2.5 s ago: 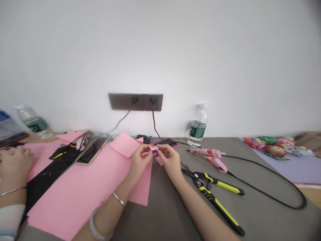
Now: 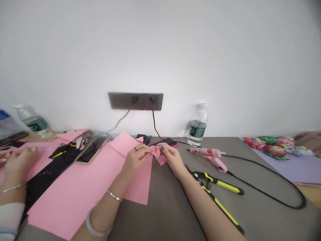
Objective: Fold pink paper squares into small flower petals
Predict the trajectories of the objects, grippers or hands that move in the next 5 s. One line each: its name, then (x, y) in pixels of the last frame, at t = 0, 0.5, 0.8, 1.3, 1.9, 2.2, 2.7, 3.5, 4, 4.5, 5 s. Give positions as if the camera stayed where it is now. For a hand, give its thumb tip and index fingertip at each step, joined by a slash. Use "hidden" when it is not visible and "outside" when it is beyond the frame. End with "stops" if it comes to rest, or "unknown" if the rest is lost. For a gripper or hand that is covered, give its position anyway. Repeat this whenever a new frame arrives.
folded pink paper petal: (156, 151) (156, 152) (157, 151) (158, 157) (156, 154) (157, 157) (157, 161) (158, 160) (158, 168) (158, 162) (156, 163)
left hand: (150, 152)/(153, 154) (152, 154)/(156, 156) (152, 154)/(156, 156) (154, 152)/(154, 152) (152, 151)/(149, 153) (151, 150)/(150, 153) (154, 154)/(155, 154) (155, 155)/(156, 158) (156, 162)/(152, 165) (155, 154)/(155, 157) (155, 155)/(153, 159)
right hand: (161, 147)/(158, 152) (159, 148)/(160, 154) (160, 150)/(160, 152) (159, 152)/(159, 155) (162, 149)/(158, 146) (162, 155)/(159, 153) (161, 154)/(160, 156) (161, 157)/(161, 157) (161, 161)/(159, 163) (159, 153)/(160, 157) (157, 154)/(159, 158)

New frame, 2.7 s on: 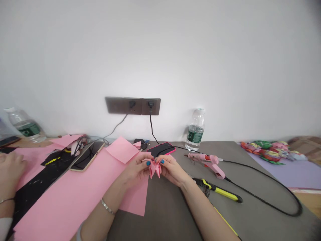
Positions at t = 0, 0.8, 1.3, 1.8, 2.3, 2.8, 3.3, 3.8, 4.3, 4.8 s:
folded pink paper petal: (155, 169) (156, 167) (156, 177) (156, 169) (154, 170) (151, 159) stops
left hand: (152, 161)/(153, 161) (152, 162)/(153, 165) (154, 170)/(150, 172) (152, 161)/(152, 164) (153, 162)/(151, 166) (150, 155)/(151, 152) (153, 160)/(151, 155) (150, 160)/(151, 158) (147, 159)/(149, 156) (146, 158)/(148, 156)
right hand: (159, 161)/(158, 163) (159, 164)/(159, 163) (158, 169)/(156, 170) (157, 160)/(158, 164) (155, 161)/(156, 165) (154, 158)/(155, 157) (153, 157)/(154, 158) (156, 155)/(157, 154) (155, 156)/(157, 154) (155, 155)/(156, 157)

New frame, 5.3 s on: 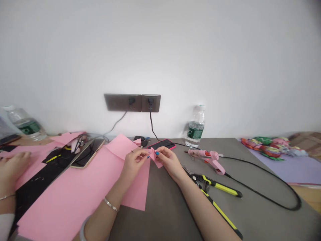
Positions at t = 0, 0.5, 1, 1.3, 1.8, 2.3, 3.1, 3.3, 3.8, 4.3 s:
left hand: (147, 156)/(150, 156) (147, 156)/(150, 157) (148, 156)/(149, 156) (148, 156)/(150, 157) (150, 160)/(151, 161) (152, 161)/(152, 162) (153, 157)/(154, 150) (154, 158)/(154, 151) (154, 157)/(154, 151) (152, 155)/(151, 150)
right hand: (156, 152)/(157, 153) (156, 152)/(156, 152) (158, 152)/(159, 154) (160, 149)/(158, 155) (157, 151)/(159, 160) (157, 152)/(160, 161) (158, 152)/(158, 155) (157, 153)/(157, 156) (156, 155)/(156, 154) (153, 158)/(150, 159)

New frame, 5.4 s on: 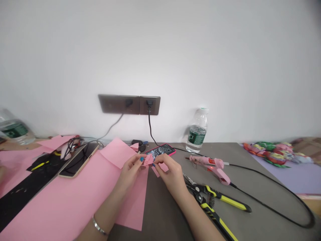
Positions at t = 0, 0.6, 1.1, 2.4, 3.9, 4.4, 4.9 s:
folded pink paper petal: (148, 160) (150, 160) (150, 162) (150, 163) (154, 170) (152, 172) (154, 175)
left hand: (144, 158)/(147, 157) (148, 161)/(147, 160) (148, 161)/(149, 164) (150, 162)/(149, 167) (153, 167)/(150, 173) (152, 167)/(149, 170) (153, 167)/(149, 172)
right hand: (156, 162)/(154, 166) (157, 162)/(156, 163) (155, 163)/(155, 163) (157, 163)/(156, 167) (156, 165)/(156, 171) (154, 168)/(154, 169) (155, 170)/(154, 168)

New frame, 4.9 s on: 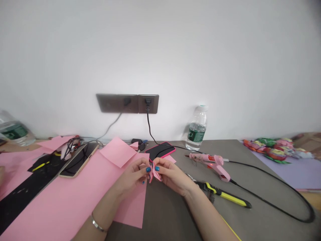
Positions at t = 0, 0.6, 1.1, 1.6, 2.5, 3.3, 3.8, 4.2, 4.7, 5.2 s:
folded pink paper petal: (154, 173) (155, 179) (156, 183) (155, 172) (151, 169) (149, 161) (148, 161) (149, 164) (155, 169) (150, 163)
left hand: (152, 166)/(149, 171) (152, 170)/(146, 175) (154, 173)/(149, 178) (150, 166)/(149, 172) (151, 163)/(148, 166) (151, 164)/(151, 159) (148, 160)/(148, 161) (148, 160)/(150, 167) (155, 165)/(156, 172) (150, 161)/(150, 165)
right hand: (154, 168)/(153, 167) (157, 167)/(156, 171) (155, 174)/(156, 174) (157, 163)/(155, 166) (151, 165)/(152, 162) (151, 161)/(155, 158) (151, 164)/(152, 162) (155, 165)/(149, 160) (157, 165)/(152, 165) (152, 164)/(153, 164)

